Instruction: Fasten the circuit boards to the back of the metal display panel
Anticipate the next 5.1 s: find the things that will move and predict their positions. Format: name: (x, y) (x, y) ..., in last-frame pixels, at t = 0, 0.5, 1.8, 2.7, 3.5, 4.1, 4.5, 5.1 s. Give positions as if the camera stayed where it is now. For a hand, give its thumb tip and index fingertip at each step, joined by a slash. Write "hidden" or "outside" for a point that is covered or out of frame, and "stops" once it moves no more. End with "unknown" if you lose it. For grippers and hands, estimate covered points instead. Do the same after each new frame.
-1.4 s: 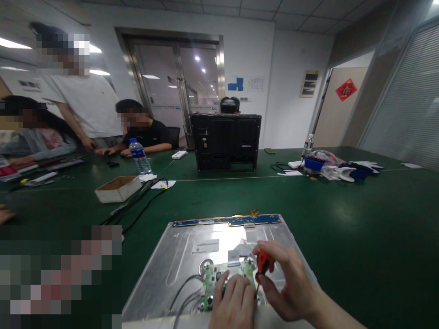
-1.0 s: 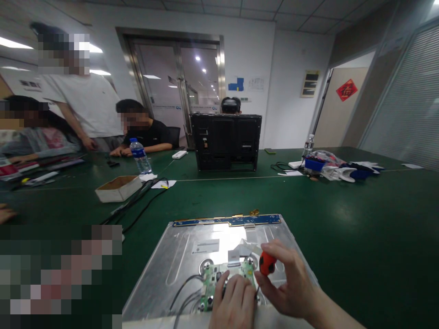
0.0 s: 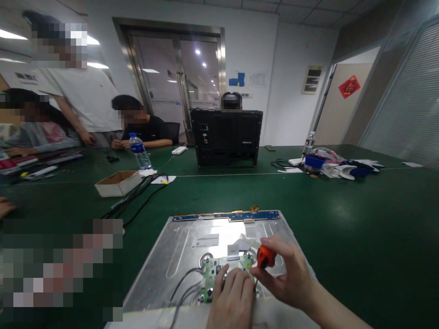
right hand: (257, 268)/(258, 246) (256, 277)/(263, 245) (261, 261)/(257, 243) (265, 260)/(258, 243) (257, 273)/(263, 250) (266, 262)/(260, 238) (261, 258)/(256, 234) (261, 261)/(254, 241)

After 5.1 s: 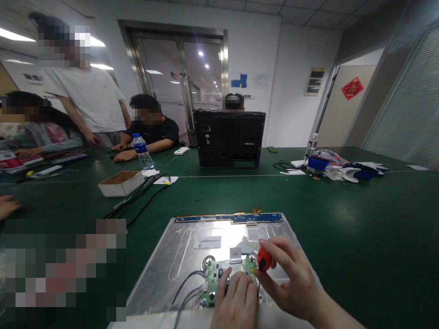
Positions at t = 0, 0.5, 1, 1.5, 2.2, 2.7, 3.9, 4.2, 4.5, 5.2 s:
orange and black screwdriver: (263, 264) (270, 264) (266, 265) (268, 265) (265, 260) (267, 258) (265, 259) (266, 258) (268, 259) (270, 259)
left hand: (247, 287)/(257, 289) (247, 287)/(257, 292) (251, 287)/(256, 291) (251, 287)/(255, 292) (252, 290)/(257, 292) (246, 287)/(257, 291) (247, 288)/(256, 292) (245, 286)/(256, 289) (248, 287)/(257, 290) (253, 293)/(257, 292)
right hand: (265, 265)/(258, 245) (266, 267)/(269, 248) (268, 266)/(264, 249) (270, 268)/(266, 249) (276, 262)/(266, 240) (266, 258)/(266, 240) (263, 262)/(260, 241) (271, 262)/(266, 238) (264, 263)/(265, 245) (265, 263)/(269, 244)

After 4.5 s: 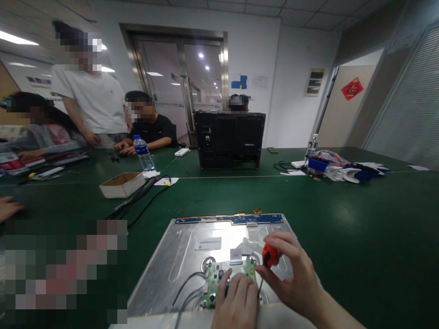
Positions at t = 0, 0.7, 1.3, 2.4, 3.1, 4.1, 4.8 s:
right hand: (264, 264)/(265, 246) (266, 264)/(269, 245) (270, 264)/(268, 240) (269, 260)/(262, 237) (271, 265)/(266, 243) stops

